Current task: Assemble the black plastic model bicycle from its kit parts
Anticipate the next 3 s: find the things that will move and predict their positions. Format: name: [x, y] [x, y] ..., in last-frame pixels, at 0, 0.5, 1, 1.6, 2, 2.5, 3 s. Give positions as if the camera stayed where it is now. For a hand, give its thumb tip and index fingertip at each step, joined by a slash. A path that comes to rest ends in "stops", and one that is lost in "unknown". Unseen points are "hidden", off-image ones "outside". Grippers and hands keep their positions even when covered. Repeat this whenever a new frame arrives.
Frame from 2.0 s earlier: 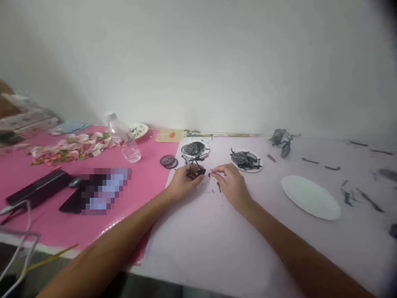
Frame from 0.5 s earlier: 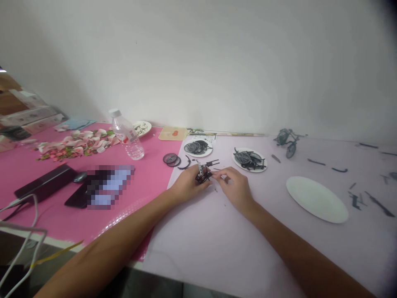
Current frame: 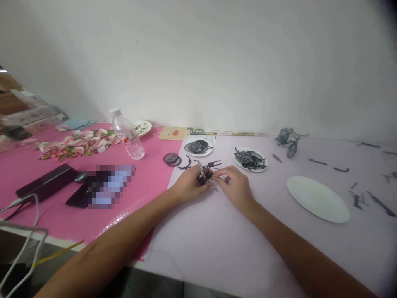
right hand: [215, 176]/[215, 177] [215, 176]/[214, 178] [226, 198]/[226, 198] [226, 203]/[224, 204] [225, 194]/[223, 197] [221, 188]/[221, 190] [227, 190]/[224, 189]

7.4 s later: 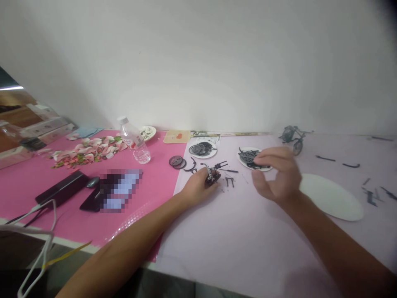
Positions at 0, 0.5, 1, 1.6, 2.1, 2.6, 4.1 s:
left hand: [220, 184]/[218, 177] [218, 183]/[216, 174] [218, 183]/[216, 175] [225, 181]/[218, 174] [230, 187]/[224, 180] [229, 187]/[223, 180] [220, 178]/[215, 173]
right hand: [251, 170]/[253, 164] [234, 187]/[231, 189] [231, 189]/[228, 192] [231, 179]/[229, 180] [227, 183]/[226, 182] [226, 181]/[227, 180] [230, 191]/[230, 193]

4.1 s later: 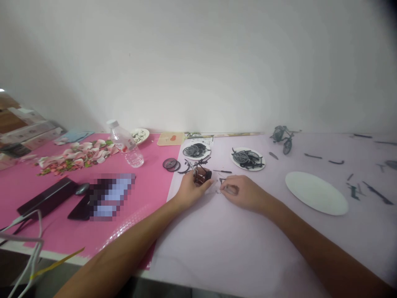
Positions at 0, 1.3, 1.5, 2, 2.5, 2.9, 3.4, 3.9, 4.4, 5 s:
black model bicycle frame: [201, 174] [203, 175] [203, 175] [202, 175] [203, 175] [202, 174] [206, 180] stops
left hand: [213, 179]/[208, 174] [214, 181]/[209, 176] [215, 181]/[209, 176] [215, 181]/[209, 176] [215, 181]/[210, 176] [215, 181]/[209, 175] [220, 187]/[215, 181] stops
right hand: [223, 191]/[224, 193] [224, 194]/[226, 195] [230, 197]/[226, 196] [225, 195]/[222, 198] [223, 195]/[223, 199] [223, 184]/[222, 185] [222, 181]/[220, 181] stops

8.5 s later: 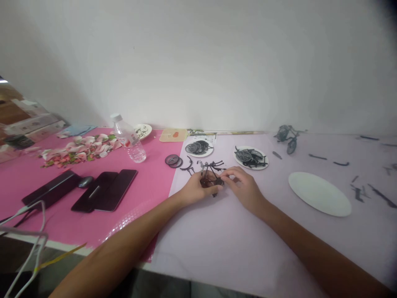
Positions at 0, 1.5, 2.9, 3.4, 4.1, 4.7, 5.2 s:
black model bicycle frame: [210, 179] [208, 178] [207, 175] [203, 171] [205, 172] stops
small black screwdriver: hidden hidden [227, 169] [225, 173] [222, 175] [222, 175] [225, 177]
left hand: [225, 188]/[219, 182] [223, 188]/[219, 181] [221, 180]/[216, 176] [215, 175]/[210, 171] [217, 176]/[211, 173] [217, 177]/[211, 173] [218, 179]/[213, 176]
right hand: [223, 176]/[221, 178] [220, 179]/[222, 178] [232, 170]/[230, 169] [229, 176]/[228, 175] [229, 178]/[224, 179] stops

